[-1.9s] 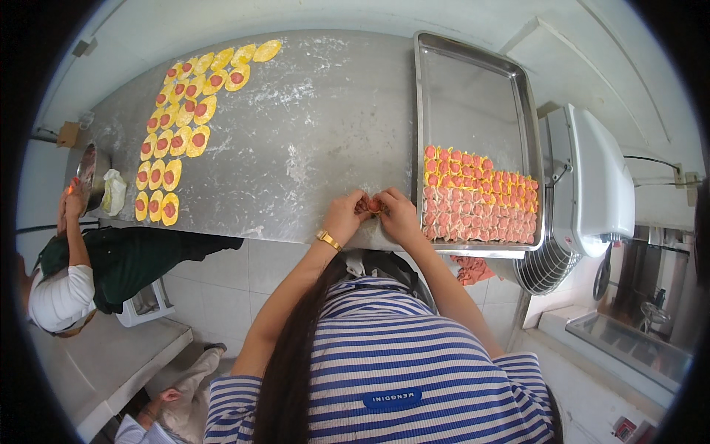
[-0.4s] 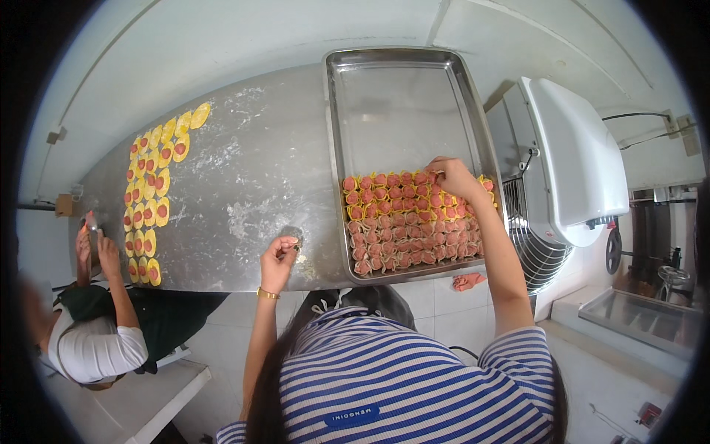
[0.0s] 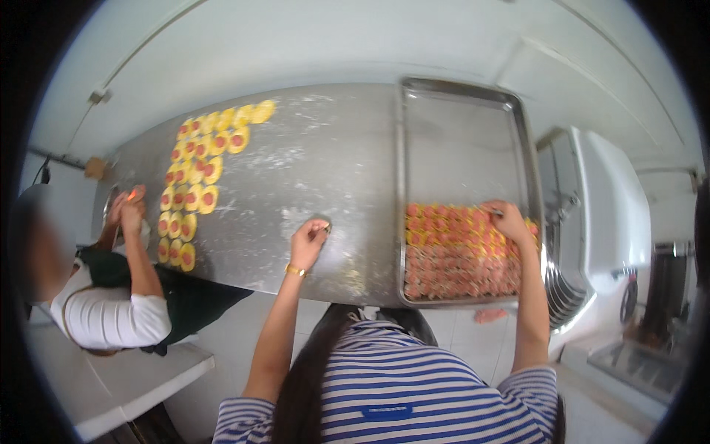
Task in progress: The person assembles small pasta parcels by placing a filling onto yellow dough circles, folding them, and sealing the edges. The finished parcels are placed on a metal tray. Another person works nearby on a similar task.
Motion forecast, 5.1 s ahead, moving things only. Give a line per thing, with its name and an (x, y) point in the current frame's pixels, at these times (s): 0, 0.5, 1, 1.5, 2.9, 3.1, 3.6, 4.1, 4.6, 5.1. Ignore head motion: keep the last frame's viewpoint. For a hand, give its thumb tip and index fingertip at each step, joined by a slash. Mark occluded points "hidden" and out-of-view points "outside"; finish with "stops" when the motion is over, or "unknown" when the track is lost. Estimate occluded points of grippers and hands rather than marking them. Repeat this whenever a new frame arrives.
yellow dough parcel with meat filling: (238, 140) (244, 141) (263, 158) (332, 234) (349, 248) stops
left hand: (322, 230)/(324, 224) (242, 153)/(238, 158) (257, 170)/(260, 167) (324, 237)/(326, 227) (347, 251)/(344, 247) (353, 256)/(349, 248) (354, 258)/(351, 246) stops
right hand: (497, 217)/(486, 203) (504, 264)/(498, 244) (372, 220)/(367, 204) (353, 228)/(352, 226) (365, 251)/(361, 236) (370, 253)/(364, 239) stops

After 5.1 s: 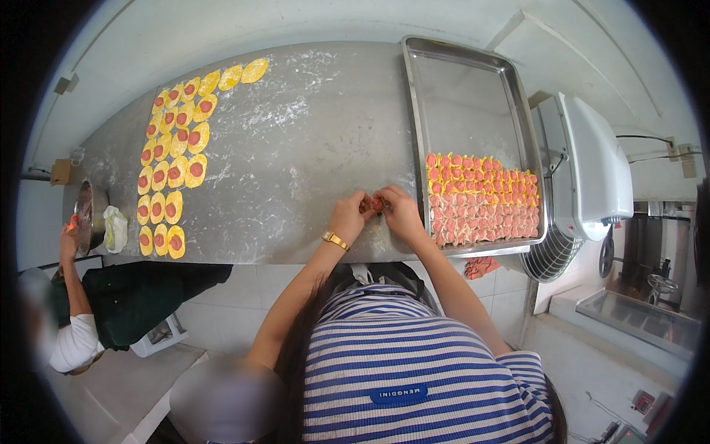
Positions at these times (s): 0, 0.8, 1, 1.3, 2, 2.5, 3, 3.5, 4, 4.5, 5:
yellow dough parcel with meat filling: (375, 204) (381, 204) (377, 202) (375, 206) (397, 205) (524, 168) (498, 158) (499, 162) (497, 165) hidden hidden
yellow dough parcel with meat filling: (196, 170) (196, 170) (196, 170) (196, 170) (196, 170) (229, 183) (298, 192) (316, 192) (342, 183) (363, 194) (364, 193)
left hand: (373, 212)/(367, 202) (375, 211)/(373, 198) (372, 210)/(370, 199) (271, 199)/(272, 198) (203, 149)/(199, 142) (216, 197)/(218, 183) (273, 202)/(281, 192) (288, 202)/(295, 193) (315, 192)/(322, 183) (344, 196)/(351, 188) (352, 199)/(353, 187)
right hand: (388, 208)/(378, 194) (391, 212)/(386, 194) (391, 210)/(384, 193) (387, 210)/(378, 200) (390, 216)/(391, 191) (511, 176)/(516, 160) (498, 162)/(492, 152) (499, 163)/(491, 155) (500, 147)/(497, 134) (378, 186)/(374, 182) (378, 195)/(374, 188)

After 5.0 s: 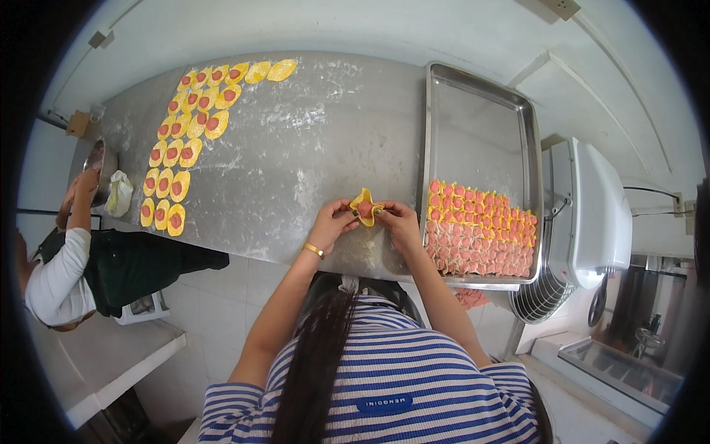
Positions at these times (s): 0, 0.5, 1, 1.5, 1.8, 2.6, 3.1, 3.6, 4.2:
yellow dough parcel with meat filling: (365, 208) (368, 205) (369, 197) (369, 210) (367, 219) (374, 228) stops
left hand: (352, 212)/(356, 201) (354, 206)/(358, 198) (357, 207)/(354, 204) (358, 218)/(358, 210) (361, 228)/(359, 220) (370, 235)/(368, 223) stops
right hand: (378, 212)/(376, 205) (379, 203)/(376, 198) (379, 209)/(381, 197) (375, 217)/(379, 203) (380, 226)/(380, 216) (387, 230)/(380, 217) stops

